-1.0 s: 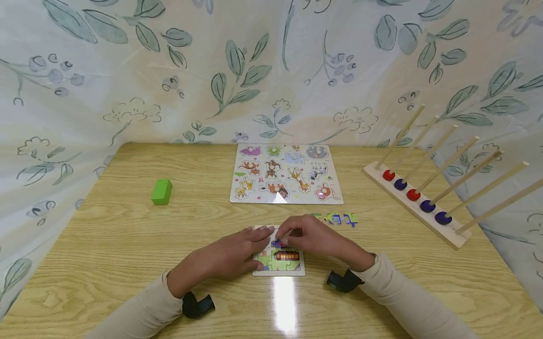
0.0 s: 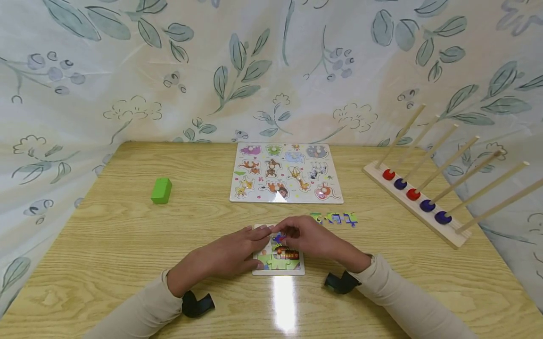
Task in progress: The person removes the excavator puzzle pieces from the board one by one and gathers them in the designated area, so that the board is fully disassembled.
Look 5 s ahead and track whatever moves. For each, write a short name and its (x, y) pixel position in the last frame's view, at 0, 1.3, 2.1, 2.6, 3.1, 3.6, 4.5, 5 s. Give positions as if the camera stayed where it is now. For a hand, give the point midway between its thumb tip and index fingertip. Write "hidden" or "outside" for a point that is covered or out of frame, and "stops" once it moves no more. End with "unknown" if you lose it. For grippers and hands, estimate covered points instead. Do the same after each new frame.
blue and orange jigsaw piece: (280, 245) (298, 235) (323, 230) (334, 231) (336, 232) (337, 239) (337, 238) hidden
right hand: (279, 238) (301, 228) (328, 222) (337, 224) (339, 226) (338, 230) (333, 228) (313, 234)

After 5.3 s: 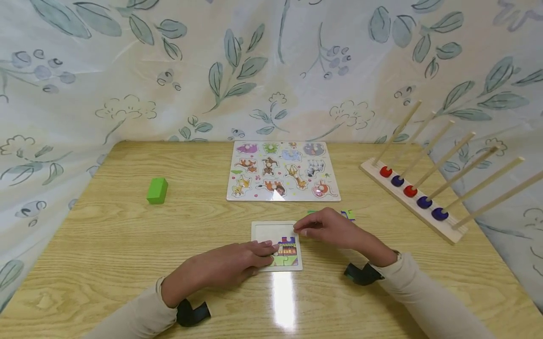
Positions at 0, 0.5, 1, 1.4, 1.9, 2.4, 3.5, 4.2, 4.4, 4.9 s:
purple striped jigsaw piece: (288, 243) (288, 243) (289, 244) (289, 244) (289, 243) (289, 242) (308, 238) (321, 232) (325, 233) (338, 235)
right hand: (301, 232) (292, 235) (289, 236) (288, 235) (287, 237) (288, 241) (307, 234) (322, 231) (327, 231) (339, 232)

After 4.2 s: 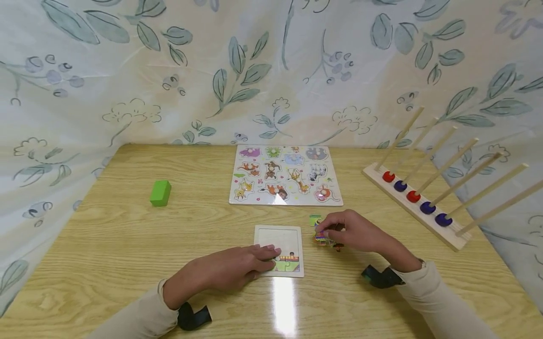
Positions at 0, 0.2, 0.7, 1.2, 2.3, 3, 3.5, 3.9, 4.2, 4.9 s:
purple striped jigsaw piece: (322, 237) (327, 238) (339, 240) (348, 238) (354, 238) stops
left hand: (268, 276) (268, 274) (270, 272) (270, 271) (268, 260) (263, 255) stops
right hand: (324, 235) (329, 235) (341, 237) (348, 234) (353, 232) (329, 237) (306, 244) (290, 249) (277, 250) (271, 253)

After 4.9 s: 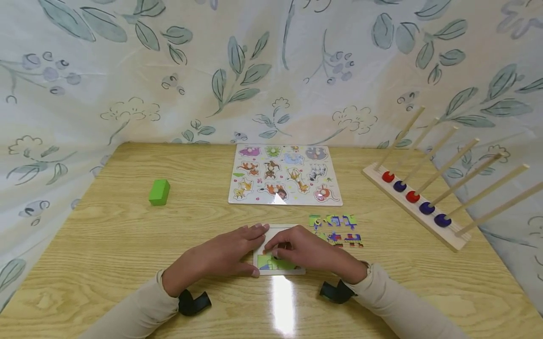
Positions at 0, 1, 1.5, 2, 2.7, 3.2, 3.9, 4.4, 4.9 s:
green jigsaw corner piece with blue patch: (264, 261) (264, 261) (264, 261) (273, 257) (296, 254) (311, 259) (320, 262) stops
right hand: (270, 254) (268, 256) (265, 258) (273, 249) (298, 246) (313, 252) (320, 254) (320, 248) (302, 250)

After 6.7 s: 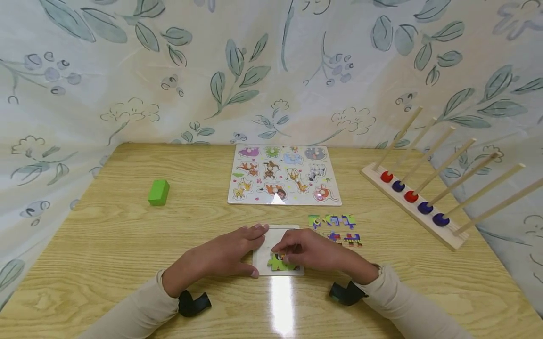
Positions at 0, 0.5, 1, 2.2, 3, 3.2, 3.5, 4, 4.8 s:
green jigsaw edge piece with tabs: (278, 263) (279, 264) (281, 264) (306, 256) (334, 256) (337, 258) stops
right hand: (279, 257) (278, 261) (280, 260) (307, 251) (336, 252) (339, 253) (339, 254) (338, 250) (309, 249)

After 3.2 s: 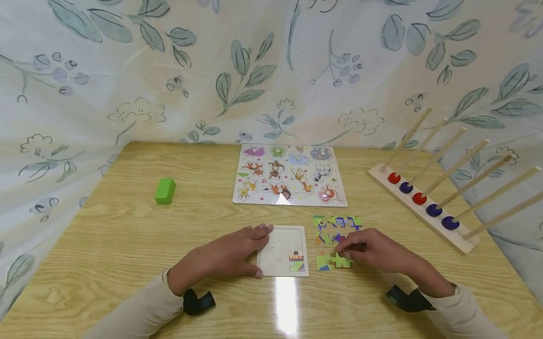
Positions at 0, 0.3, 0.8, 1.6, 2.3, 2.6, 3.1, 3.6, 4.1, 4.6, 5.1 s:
green and orange jigsaw corner piece: (297, 263) (297, 263) (297, 263) (297, 263) (297, 263) (297, 263) (297, 262) (298, 263) (297, 264) (298, 266) (310, 264)
right hand: (343, 255) (344, 256) (343, 252) (313, 251) (301, 254) (301, 254) (300, 254) (298, 254) (297, 258) (297, 261) (310, 256)

